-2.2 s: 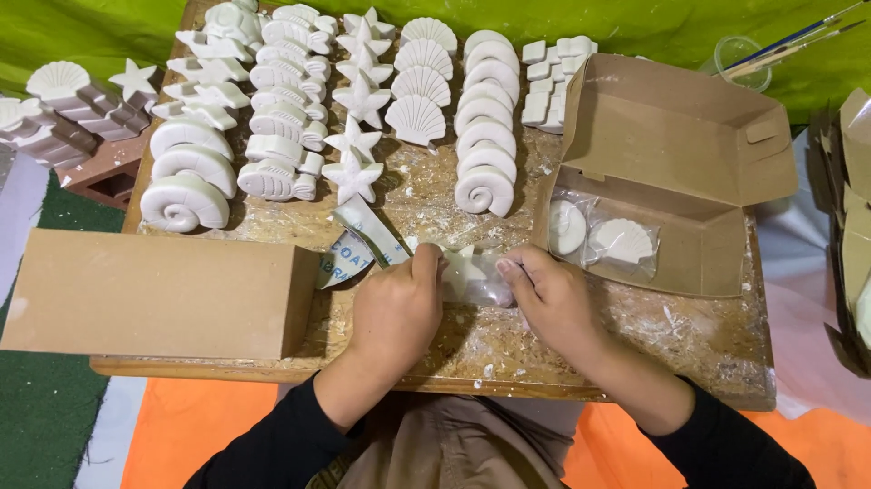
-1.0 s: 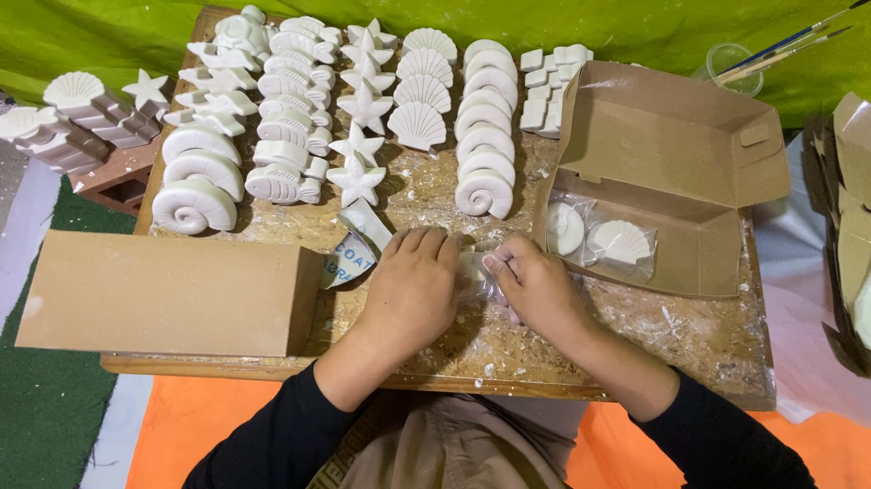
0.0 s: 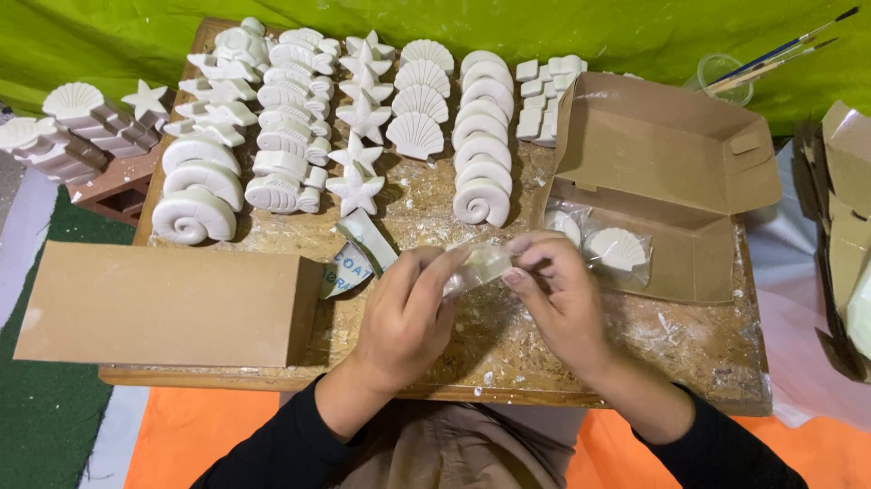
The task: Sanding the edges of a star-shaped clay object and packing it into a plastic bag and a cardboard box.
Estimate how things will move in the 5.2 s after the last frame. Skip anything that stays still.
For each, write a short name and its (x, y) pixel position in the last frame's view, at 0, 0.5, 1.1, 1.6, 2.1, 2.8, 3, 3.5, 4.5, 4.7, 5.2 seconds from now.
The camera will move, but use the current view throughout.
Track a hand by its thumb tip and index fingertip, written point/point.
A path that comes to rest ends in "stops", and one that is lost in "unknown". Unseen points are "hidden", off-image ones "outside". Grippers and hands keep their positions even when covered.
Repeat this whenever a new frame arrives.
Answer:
white clay star in clear plastic bag: (475, 266) (481, 278) (513, 282) (530, 307) (735, 244) (687, 248) (686, 251) (680, 257) (705, 240) stops
thin wooden paintbrush: hidden hidden hidden hidden hidden hidden hidden hidden outside (802, 143) (591, 210)
left hand: (444, 274)/(467, 245) (500, 347)/(510, 340) (509, 318)/(434, 215) (526, 333)/(493, 248) (499, 328)/(477, 242) (494, 330)/(469, 249) (494, 332)/(469, 249) (496, 327)/(470, 247) (475, 321)/(451, 253) (481, 325)/(459, 259) (472, 344)/(455, 265)
right hand: (516, 267)/(518, 263) (503, 308)/(496, 294) (531, 305)/(533, 282) (537, 325)/(538, 285) (722, 256)/(752, 232) (699, 254)/(707, 224) (695, 257)/(704, 234) (692, 257)/(678, 248) outside (702, 193)/(694, 181) (615, 194)/(621, 221)

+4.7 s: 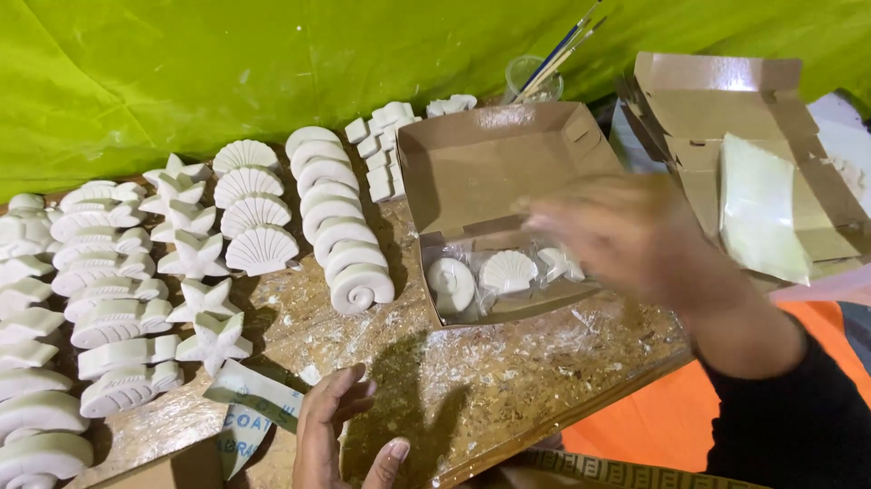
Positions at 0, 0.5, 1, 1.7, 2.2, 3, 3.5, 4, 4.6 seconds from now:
brown cardboard box with hinged lid: (506, 217) (506, 217) (514, 217) (526, 239) (546, 259) (533, 261) stops
thin wooden paintbrush: (611, 127) (473, 237) (507, 231) hidden hidden hidden hidden hidden hidden
left hand: (399, 433)/(352, 368) (405, 442)/(358, 366) (405, 425)/(369, 364) (422, 407)/(379, 349) (450, 356)/(460, 276) (451, 355)/(455, 285) (456, 354)/(454, 285) (442, 348)/(454, 286) (447, 354)/(454, 285)
right hand: (537, 228)/(527, 218) (476, 234)/(496, 252) (567, 110)/(553, 99) (616, 227)/(643, 199) (615, 172)/(604, 160) (538, 94)/(547, 94) (532, 99)/(543, 83) (533, 101)/(542, 78) (538, 98)/(546, 92)

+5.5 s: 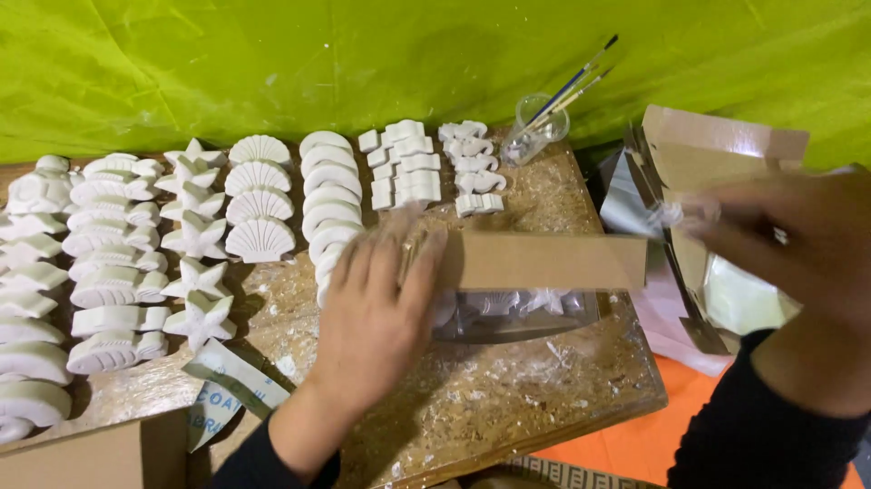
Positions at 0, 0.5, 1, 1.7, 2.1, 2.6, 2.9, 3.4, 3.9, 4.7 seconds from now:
brown cardboard box with hinged lid: (528, 281) (528, 256) (532, 264) (535, 295) (521, 299) (511, 301) (508, 299) (504, 297) (502, 297) (514, 303)
small clear packet: (679, 213) (503, 266) (500, 271) hidden hidden hidden hidden hidden hidden hidden
left hand: (455, 289)/(433, 226) (421, 209)/(430, 180) (440, 210)/(433, 194) (433, 328)/(445, 270) (401, 361)/(444, 307) (411, 344)/(446, 304) (424, 343)/(446, 321) (411, 372)/(438, 332) (444, 379)/(401, 304) (451, 361)/(424, 317)
right hand: (684, 227)/(720, 260) (518, 267)/(518, 261) (551, 278)/(563, 285) (649, 285)/(640, 259) (627, 326)/(623, 307) (614, 327)/(610, 302) (596, 330)/(595, 306) (609, 342)/(586, 322) (612, 312)/(617, 283) (612, 295)/(600, 281)

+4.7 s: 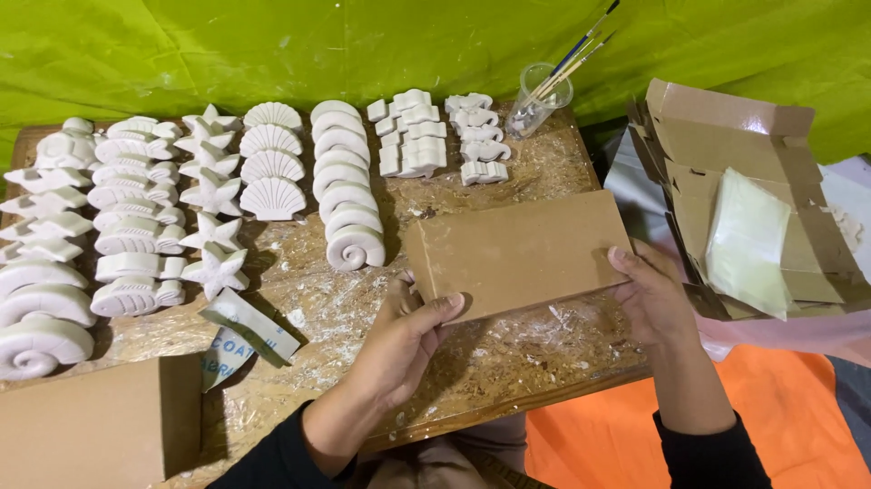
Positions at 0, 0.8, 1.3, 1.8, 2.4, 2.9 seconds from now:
brown cardboard box with hinged lid: (517, 257) (492, 294) (451, 322) (29, 464) outside outside
left hand: (456, 302)/(431, 268) (430, 335)/(416, 292) (365, 391)/(360, 326) outside outside outside
right hand: (613, 253)/(602, 242) (611, 228)/(624, 183) (524, 246)/(527, 198) (207, 328)/(214, 334) (35, 400)/(51, 387) (27, 413)/(59, 406)

